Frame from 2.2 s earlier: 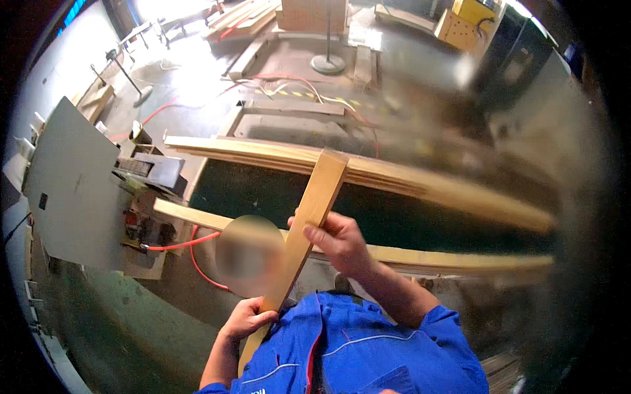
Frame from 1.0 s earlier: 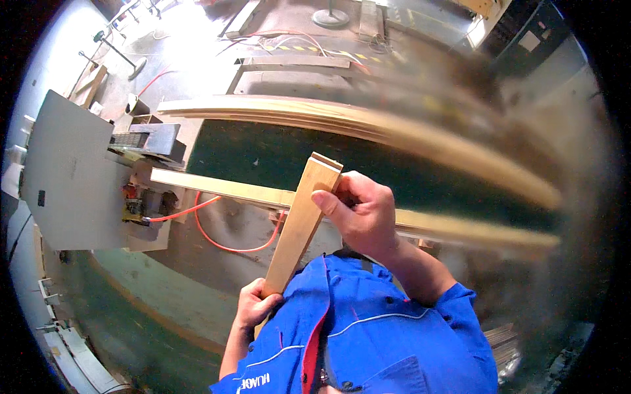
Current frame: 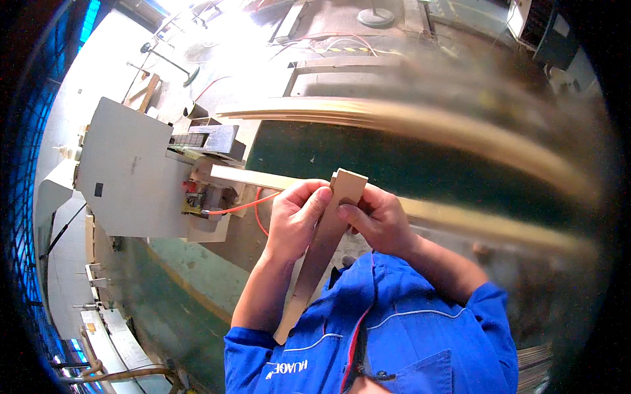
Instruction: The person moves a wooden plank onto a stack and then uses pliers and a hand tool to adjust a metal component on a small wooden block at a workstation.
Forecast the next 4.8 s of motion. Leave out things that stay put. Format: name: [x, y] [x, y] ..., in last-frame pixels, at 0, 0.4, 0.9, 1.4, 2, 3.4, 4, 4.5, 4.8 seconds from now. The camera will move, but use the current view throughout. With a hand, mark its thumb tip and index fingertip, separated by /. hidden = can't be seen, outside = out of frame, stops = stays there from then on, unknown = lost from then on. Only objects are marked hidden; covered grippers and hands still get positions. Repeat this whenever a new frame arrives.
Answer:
long wooden plank with a brown face: [317, 258] [317, 264] [310, 279] [244, 374] [256, 360] [330, 252] [383, 173] [516, 228] [527, 218]
left hand: [327, 192]/[333, 188] [328, 196]/[332, 193] [334, 209]/[329, 199] [352, 190]/[347, 187] [333, 192]/[328, 184] [308, 316]/[304, 313] [369, 210]/[360, 219] [352, 240]/[344, 228] [387, 221]/[381, 201]
right hand: [343, 211]/[336, 196] [343, 213]/[333, 198] [338, 226]/[328, 215] [353, 200]/[343, 191] [347, 181]/[333, 172] [417, 56]/[409, 51] [323, 265]/[319, 263] [517, 221]/[505, 222] [528, 210]/[515, 213]

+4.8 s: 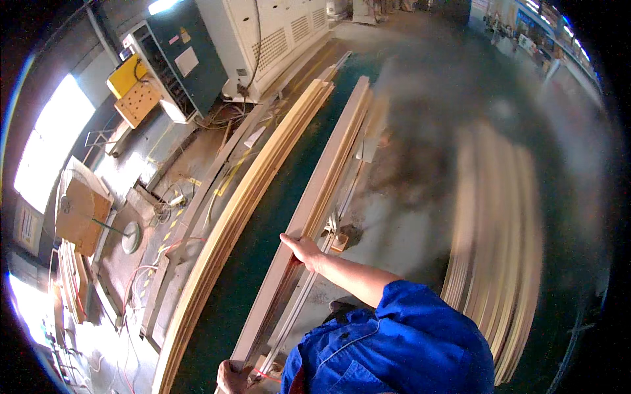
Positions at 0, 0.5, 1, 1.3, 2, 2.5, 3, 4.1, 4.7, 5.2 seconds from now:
long wooden plank with a brown face: [294, 232] [298, 223] [296, 227] [298, 220] [250, 348] [233, 384] [261, 347] [365, 387] outside outside
bundle of long wooden planks: [309, 225] [309, 225] [309, 225] [309, 225] [309, 225] [309, 225] [257, 374] outside outside outside
left hand: [253, 370]/[236, 367] [259, 351]/[236, 347] [256, 347]/[239, 342] [255, 349]/[237, 344] [261, 343]/[251, 341] outside outside outside outside outside
right hand: [282, 236]/[285, 247] [285, 228]/[304, 242] [286, 239]/[303, 229] [299, 241]/[292, 231] [312, 234]/[307, 233] [312, 266]/[311, 247] [259, 362]/[272, 350] outside outside outside

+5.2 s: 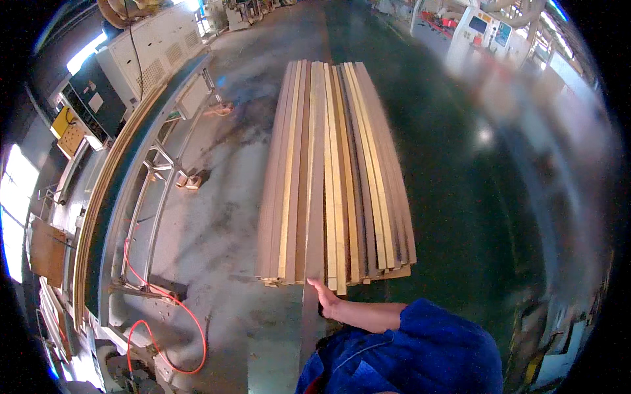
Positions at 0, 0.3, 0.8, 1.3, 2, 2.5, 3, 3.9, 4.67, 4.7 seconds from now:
long wooden plank with a brown face: [314, 251] [371, 251] [367, 172] [346, 170] [329, 214] [327, 203] [322, 201] [325, 199] [282, 167] [277, 167]
bundle of long wooden planks: [310, 254] [357, 248] [358, 197] [348, 192] [344, 220] [338, 207] [339, 207] [344, 198] [319, 186] [319, 186]
left hand: [270, 356]/[262, 365] [316, 362]/[309, 372] [368, 355]/[365, 369] [363, 299]/[360, 315] [346, 312]/[352, 314] [329, 306]/[343, 295] [326, 300]/[335, 291] [338, 284]/[328, 293] [313, 301]/[303, 304] [309, 301]/[300, 304]
right hand: [309, 279]/[300, 287] [355, 268]/[347, 276] [360, 216]/[356, 227] [352, 207]/[358, 215] [358, 224]/[358, 230] unknown

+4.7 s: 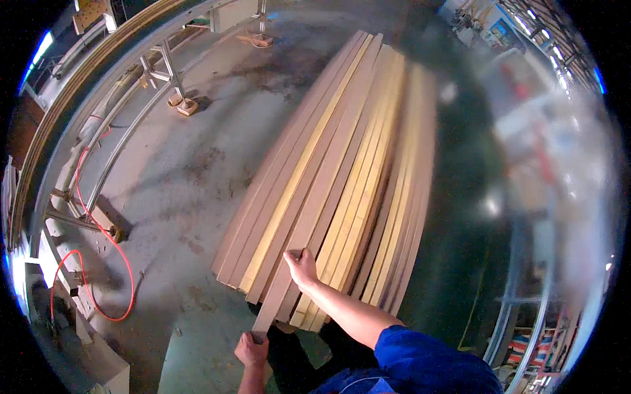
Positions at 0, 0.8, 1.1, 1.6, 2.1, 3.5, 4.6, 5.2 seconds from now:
long wooden plank with a brown face: [315, 202] [240, 188] [240, 188] hidden hidden hidden hidden hidden
left hand: [265, 337]/[253, 337] [260, 294]/[245, 284] [261, 297]/[248, 281] [250, 340]/[241, 339] outside outside outside outside
right hand: [285, 253]/[293, 254] [284, 247]/[294, 242] [340, 306]/[345, 304] [349, 310]/[351, 308] [314, 286]/[318, 286] [194, 373]/[191, 363] outside unknown

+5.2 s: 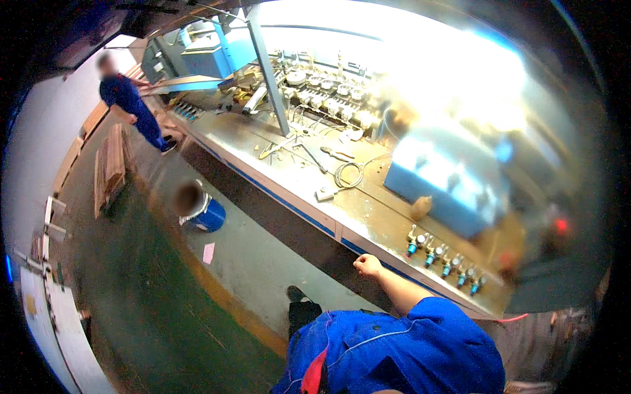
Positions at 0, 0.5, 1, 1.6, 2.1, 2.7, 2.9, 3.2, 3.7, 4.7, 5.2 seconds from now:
yellow-handled screwdriver: [277, 148] [277, 148] [277, 148] [277, 148] [277, 148] [277, 148] [277, 148] [277, 148] [282, 157] [304, 101] [306, 101]
left hand: [291, 373]/[291, 378] [218, 174]/[215, 169] [263, 39]/[260, 41] [259, 37]/[259, 40] [261, 37]/[261, 40] [256, 38]/[257, 39] unknown
right hand: [356, 265]/[358, 267] [343, 232]/[344, 236] [334, 112]/[336, 116] [346, 83]/[345, 86] [347, 84]/[353, 91] [349, 84]/[354, 89] [328, 96]/[332, 101] [296, 160]/[301, 159] [314, 167]/[323, 158] stops

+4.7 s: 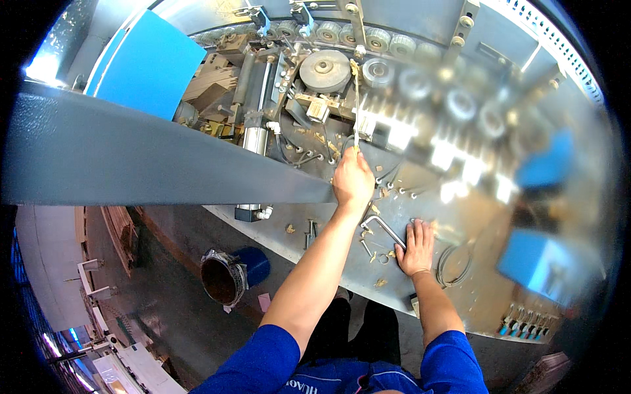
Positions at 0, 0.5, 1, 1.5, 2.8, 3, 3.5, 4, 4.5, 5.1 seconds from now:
yellow-handled screwdriver: [357, 123] [360, 117] [361, 111] [358, 115] [357, 109] [357, 128] [357, 104] [357, 117] [358, 102] [359, 119]
left hand: [361, 153]/[357, 153] [361, 144]/[358, 145] [362, 139]/[357, 142] [356, 144]/[351, 145] [358, 150]/[352, 146] [360, 166]/[354, 161] [359, 138]/[356, 135] [360, 155]/[355, 148] [358, 137]/[354, 133] [359, 153]/[354, 150]

